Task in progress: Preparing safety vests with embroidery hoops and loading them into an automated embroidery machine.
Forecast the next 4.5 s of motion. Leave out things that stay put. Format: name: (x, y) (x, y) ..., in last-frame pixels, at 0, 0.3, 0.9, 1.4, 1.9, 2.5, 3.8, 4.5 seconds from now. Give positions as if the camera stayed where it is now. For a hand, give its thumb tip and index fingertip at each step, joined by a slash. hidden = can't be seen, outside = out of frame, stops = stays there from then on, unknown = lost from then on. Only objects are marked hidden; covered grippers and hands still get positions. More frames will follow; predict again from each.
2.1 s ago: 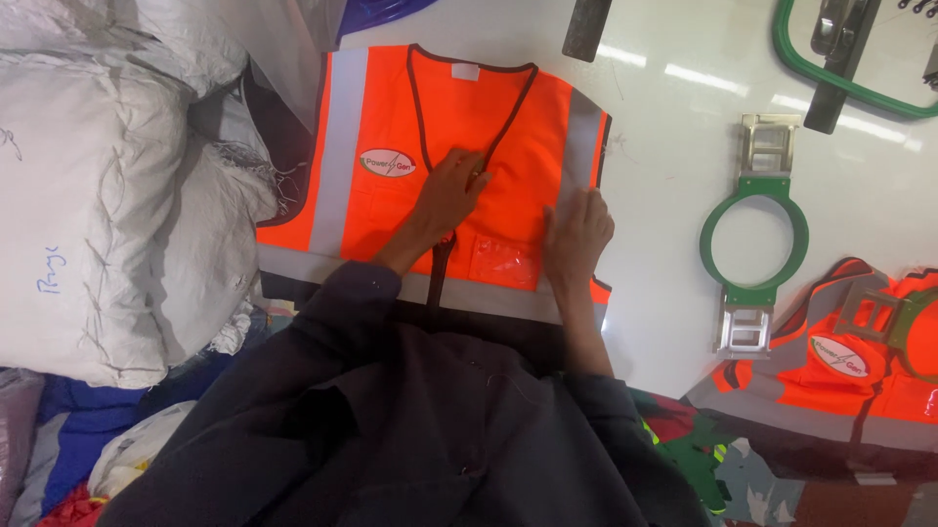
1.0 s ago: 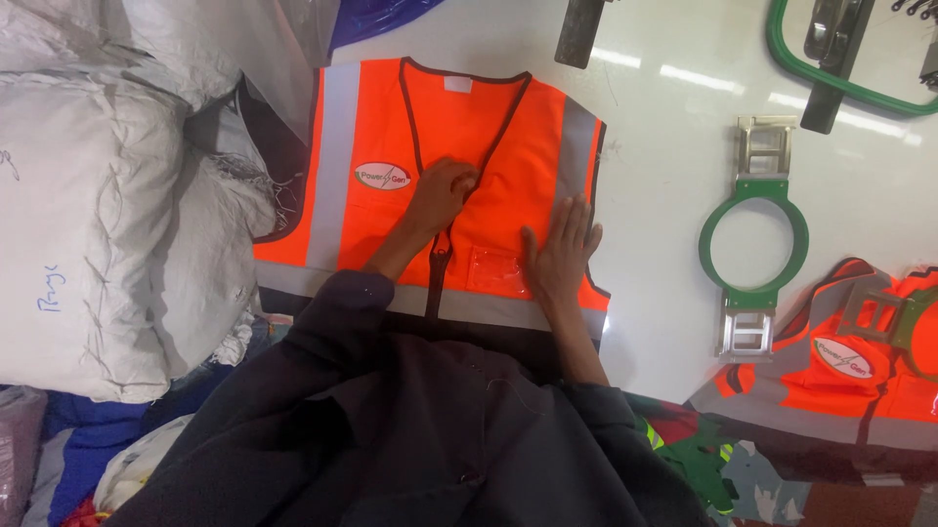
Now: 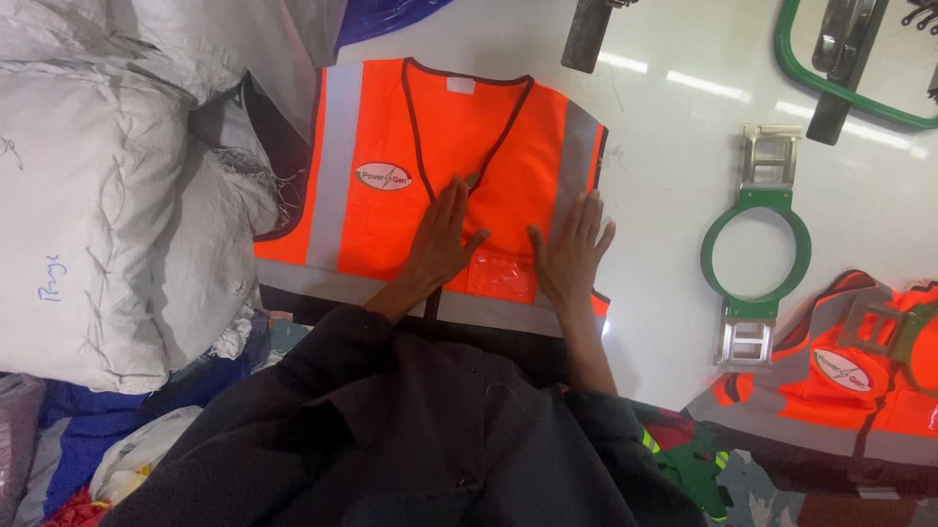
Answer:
left hand: (488, 233)/(460, 182) (463, 218)/(452, 202) (454, 218)/(463, 181) (458, 210)/(470, 175) (474, 230)/(454, 212) (491, 261)/(461, 214) (478, 170)/(483, 163) (479, 170)/(484, 163)
right hand: (529, 231)/(582, 197) (522, 131)/(527, 96) (530, 128)/(523, 122) (529, 148)/(532, 111) (524, 222)/(576, 192) (505, 244)/(578, 207) (535, 240)/(593, 211) (523, 249)/(592, 210)

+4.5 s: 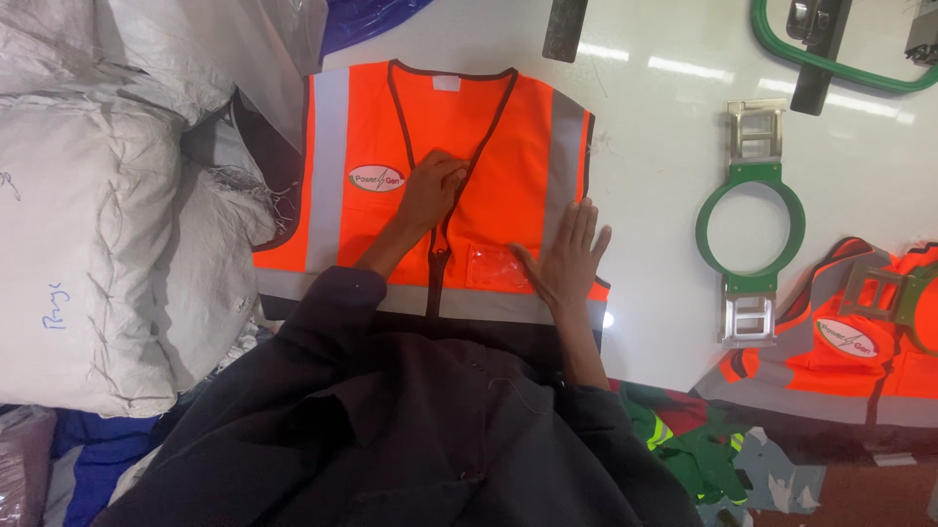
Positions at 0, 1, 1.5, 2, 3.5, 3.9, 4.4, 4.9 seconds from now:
round green embroidery hoop with metal brackets: (749, 227) (749, 227) (749, 227) (749, 227) (520, 194) (518, 190) (519, 186) (524, 184)
left hand: (462, 170)/(467, 163) (498, 252)/(498, 245) (495, 232)/(486, 179) (493, 246)/(475, 173) (434, 170)/(426, 148) (432, 161)/(429, 144) (445, 172)/(449, 146) (519, 238)/(516, 201)
right hand: (511, 246)/(577, 203) (519, 239)/(576, 203) (531, 229)/(580, 192) (547, 177)/(580, 142) (563, 182)/(557, 155) (562, 180)/(558, 149) stops

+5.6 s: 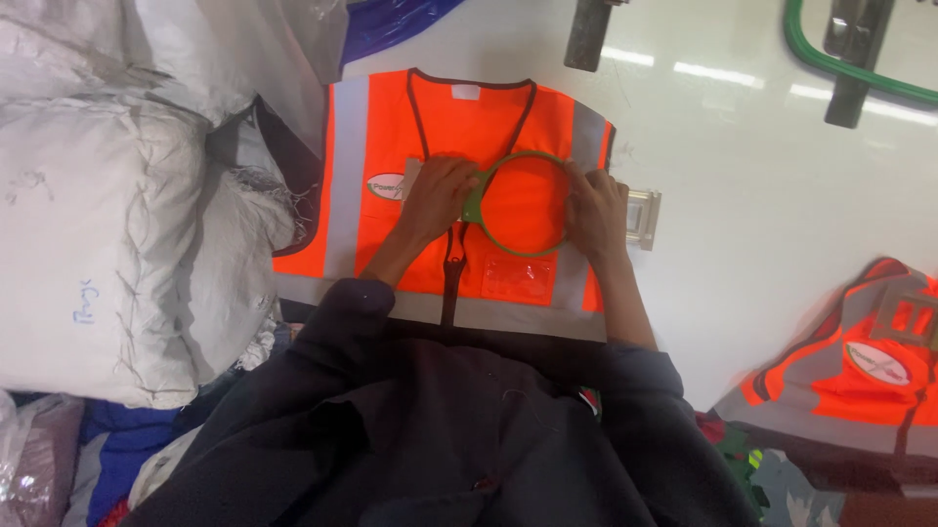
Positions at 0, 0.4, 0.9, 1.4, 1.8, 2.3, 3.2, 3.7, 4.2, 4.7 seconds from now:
round green embroidery hoop with metal brackets: (526, 203) (512, 208) (545, 211) (545, 211) (545, 211) (528, 223) (530, 209) stops
left hand: (477, 185)/(475, 170) (485, 239)/(481, 205) (398, 312)/(370, 254) (396, 337)/(377, 271) (393, 345)/(376, 277) (407, 206)/(401, 184) (413, 204)/(411, 190) (413, 201)/(415, 190) (428, 189)/(420, 164) (502, 201)/(521, 164)
right hand: (577, 200)/(568, 166) (555, 212)/(568, 179) (531, 357)/(578, 313) (531, 375)/(585, 334) (545, 378)/(583, 337) (644, 262)/(662, 261) (644, 242)/(658, 231) (646, 245)/(661, 232) (600, 222)/(635, 197) (582, 205)/(570, 173)

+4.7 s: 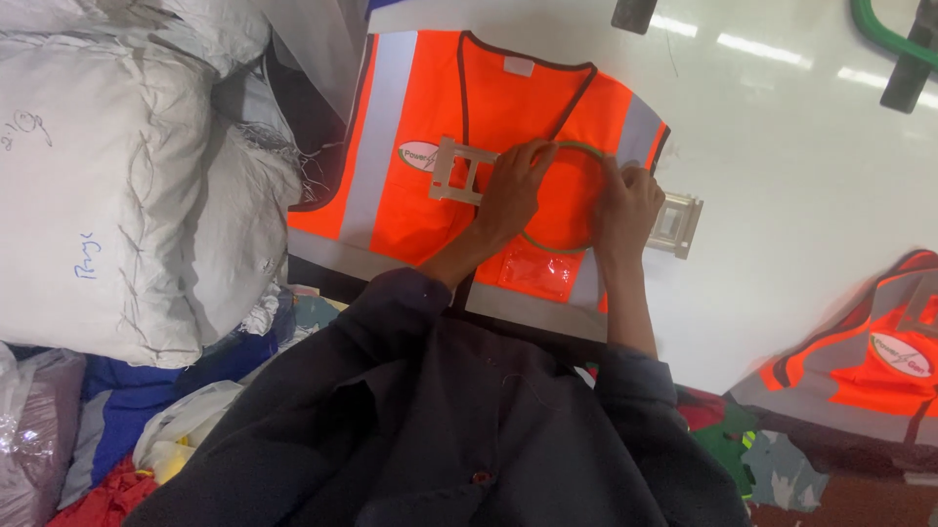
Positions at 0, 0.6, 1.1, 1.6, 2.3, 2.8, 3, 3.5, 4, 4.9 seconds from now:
left hand: (529, 184)/(553, 146) (528, 175)/(550, 138) (528, 175)/(548, 138) (530, 175)/(550, 139) (557, 145)/(571, 140) (564, 144)/(568, 145) (566, 141)/(572, 141) (560, 148)/(571, 141) (556, 150)/(578, 128) (545, 166)/(563, 130)

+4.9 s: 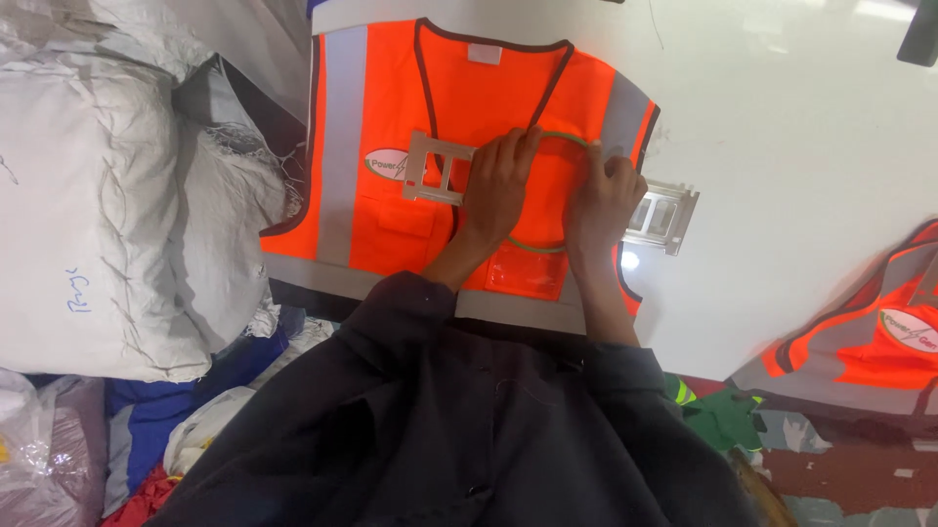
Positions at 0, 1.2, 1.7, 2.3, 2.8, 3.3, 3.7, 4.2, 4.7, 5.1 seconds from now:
round green embroidery hoop with metal brackets: (545, 190) (553, 184) (550, 186) (553, 182) (548, 179) (553, 178) (550, 170) (549, 173) (550, 185) (544, 179)
left hand: (519, 160)/(533, 122) (523, 164)/(538, 123) (519, 155)/(532, 121) (525, 157)/(535, 122) (551, 162)/(531, 120) (541, 149)/(537, 109) (537, 151)/(529, 112) (537, 157)/(528, 125) (521, 155)/(530, 119) (535, 163)/(529, 130)
right hand: (594, 179)/(594, 142) (600, 182)/(601, 135) (599, 180)/(593, 136) (596, 176)/(600, 136) (592, 170)/(596, 132) (597, 169)/(602, 129) (572, 157)/(596, 121) (583, 156)/(592, 127) (593, 183)/(592, 143) (587, 167)/(587, 131)

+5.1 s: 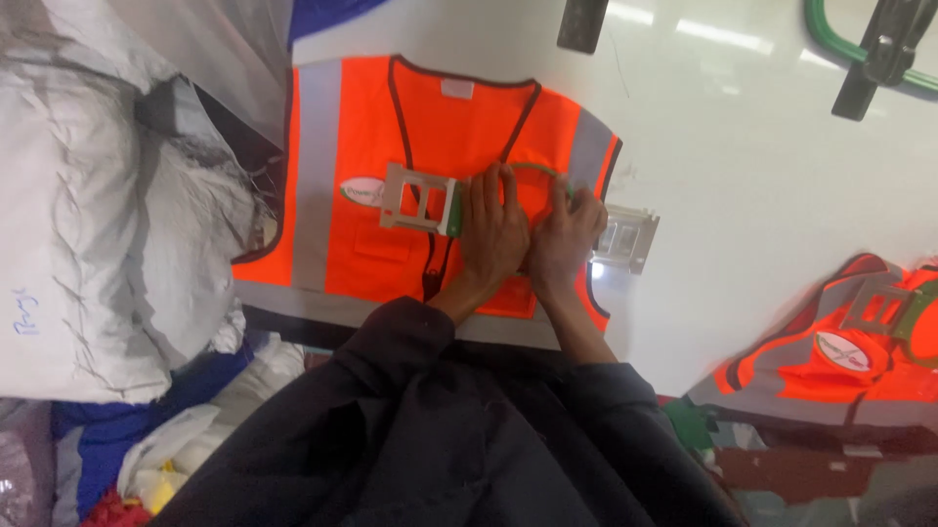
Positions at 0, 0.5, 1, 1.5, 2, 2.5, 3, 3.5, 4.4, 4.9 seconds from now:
orange safety vest: (432, 220) (432, 220) (432, 220) (437, 218) (441, 233) (436, 246) (437, 248) (443, 239) (435, 244) (447, 238)
round green embroidery hoop with metal brackets: (517, 220) (517, 219) (520, 209) (518, 230) (523, 242) (509, 266) (514, 256) (522, 247) (512, 246) (524, 217)
left hand: (508, 203)/(503, 171) (515, 201)/(507, 165) (511, 200)/(503, 161) (511, 204)/(507, 167) (519, 221)/(513, 185) (515, 254)/(500, 223) (498, 210)/(497, 196) (507, 309)/(505, 262) (418, 247)/(359, 196) (399, 224)/(359, 176)
right hand: (559, 209)/(560, 176) (565, 208)/(562, 171) (553, 210)/(560, 176) (558, 216)/(565, 188) (559, 228)/(572, 202) (539, 262)/(553, 239) (572, 252)/(574, 229) (511, 308)/(531, 292) (523, 320)/(569, 302) (554, 294)/(595, 276)

